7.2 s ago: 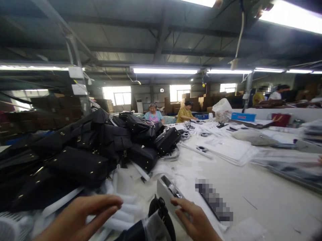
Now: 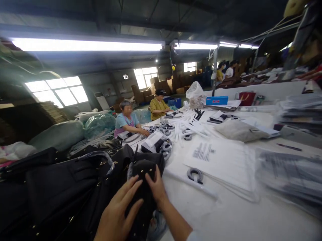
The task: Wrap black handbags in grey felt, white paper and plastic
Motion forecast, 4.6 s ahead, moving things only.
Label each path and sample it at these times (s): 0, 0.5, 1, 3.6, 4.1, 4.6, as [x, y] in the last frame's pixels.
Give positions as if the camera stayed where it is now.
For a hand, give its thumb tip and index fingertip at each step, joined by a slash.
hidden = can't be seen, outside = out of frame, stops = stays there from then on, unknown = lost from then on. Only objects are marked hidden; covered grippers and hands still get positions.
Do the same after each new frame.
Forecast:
black handbag with gold studs: [145, 181] [146, 170] [140, 164] [138, 161] stops
left hand: [138, 200]/[140, 181] [171, 181]/[173, 169] [150, 184]/[147, 180] [140, 188]/[139, 184] stops

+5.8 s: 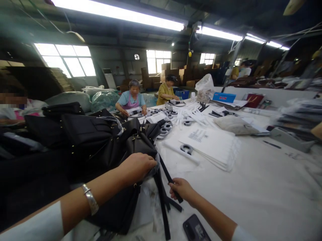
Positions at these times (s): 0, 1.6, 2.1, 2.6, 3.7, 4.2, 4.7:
black handbag with gold studs: [141, 147] [145, 160] stops
right hand: [166, 180]/[169, 186] outside unknown

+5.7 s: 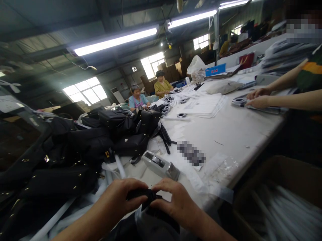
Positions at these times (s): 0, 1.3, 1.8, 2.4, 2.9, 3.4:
black handbag wrapped in grey felt and white paper: [148, 224] [153, 233] [150, 237] [155, 239] outside outside
long black strap: [142, 193] [150, 201] [152, 202] [150, 204] [159, 207] [166, 205]
left hand: [144, 199]/[148, 192] [150, 206]/[157, 200] [148, 206]/[147, 204] [150, 213]/[154, 205] [150, 214]/[151, 209] [149, 213]/[150, 207]
right hand: [151, 205]/[150, 192] [156, 212]/[154, 195] [156, 210]/[153, 197] [157, 210]/[159, 197] [175, 206]/[175, 198] [189, 200]/[183, 196]

